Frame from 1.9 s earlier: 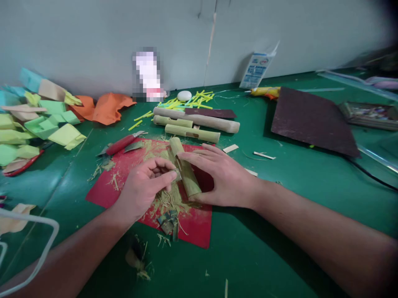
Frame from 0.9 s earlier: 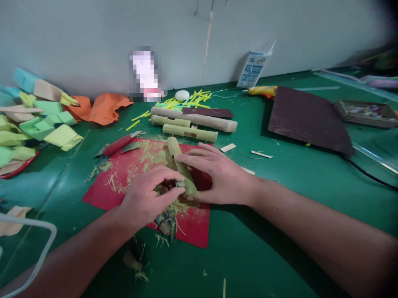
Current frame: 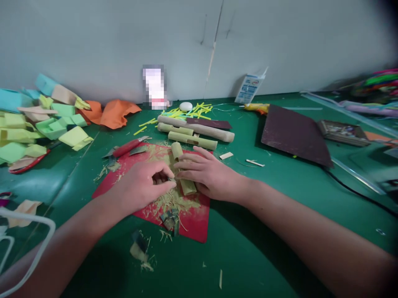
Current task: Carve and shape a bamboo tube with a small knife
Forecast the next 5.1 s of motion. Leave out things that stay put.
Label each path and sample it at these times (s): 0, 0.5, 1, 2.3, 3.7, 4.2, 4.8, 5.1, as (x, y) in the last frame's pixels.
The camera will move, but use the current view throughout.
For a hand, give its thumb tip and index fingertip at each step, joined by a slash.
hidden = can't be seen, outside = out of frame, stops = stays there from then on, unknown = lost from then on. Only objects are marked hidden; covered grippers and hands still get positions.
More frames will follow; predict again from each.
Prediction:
short notched bamboo tube: (183, 168) (194, 169) (199, 174) stops
left hand: (174, 184)/(173, 181) (169, 178)/(168, 172) (171, 175)/(170, 171) (170, 176)/(173, 173) (172, 179)/(175, 180) (177, 181)/(180, 181) (175, 177)/(176, 180) (174, 175)/(175, 179)
right hand: (199, 180)/(176, 179) (190, 180)/(179, 177) (189, 184)/(181, 174) stops

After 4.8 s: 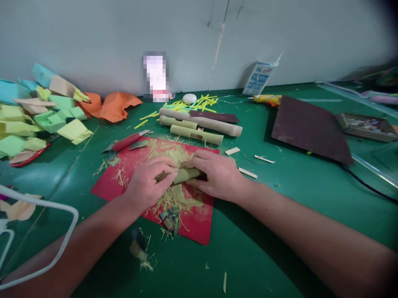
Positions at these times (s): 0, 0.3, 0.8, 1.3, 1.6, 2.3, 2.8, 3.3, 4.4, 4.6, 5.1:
small folded gray sandpaper piece: (176, 171) (176, 168) (176, 172) (181, 175) (179, 172) (180, 176) (178, 174) (183, 176) (174, 174) (172, 172) (170, 172)
left hand: (177, 173)/(178, 176) (176, 170)/(177, 175) (177, 174)/(178, 178) (179, 178)/(180, 181) (178, 171)/(179, 174) (177, 178)/(182, 177) (178, 177)/(180, 179) (179, 182)/(185, 183) (174, 175)/(176, 173) (174, 173)/(175, 170) (171, 169)/(173, 164)

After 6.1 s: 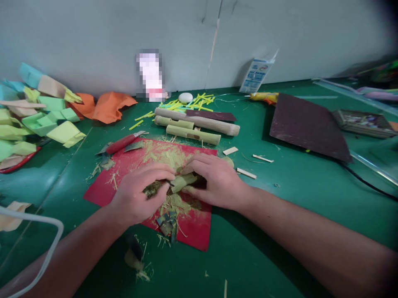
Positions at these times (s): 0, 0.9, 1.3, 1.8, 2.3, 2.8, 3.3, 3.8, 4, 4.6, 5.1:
left hand: (167, 182)/(176, 179) (171, 181)/(173, 177) (175, 183)/(173, 179) (170, 184)/(174, 178) (171, 183)/(175, 180) (174, 187)/(180, 183) (172, 182)/(177, 179) stops

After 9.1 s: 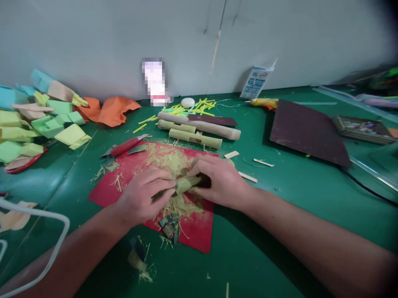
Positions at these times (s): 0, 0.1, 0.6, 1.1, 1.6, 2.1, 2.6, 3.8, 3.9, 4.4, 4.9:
small folded gray sandpaper piece: (176, 186) (172, 180) (172, 179) (175, 190) (176, 188) (169, 177) (172, 179) (179, 188) (171, 177) (160, 177) (149, 198)
left hand: (172, 189)/(178, 185) (169, 182)/(174, 180) (169, 182)/(174, 179) (172, 191)/(178, 189) (174, 190)/(178, 187) (169, 181)/(173, 182) (170, 182)/(173, 179) (175, 187)/(179, 186) (170, 181)/(175, 181) (157, 167)/(160, 163) (134, 152)/(132, 146)

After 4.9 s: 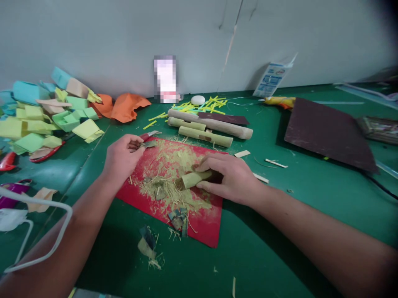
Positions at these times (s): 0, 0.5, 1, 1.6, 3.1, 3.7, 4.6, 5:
left hand: (145, 148)/(143, 142) (146, 149)/(145, 148) (151, 151)/(150, 155) (155, 157)/(155, 158) (168, 164)/(168, 165) (167, 164)/(166, 166) (170, 144)/(170, 146) (175, 158)/(175, 160)

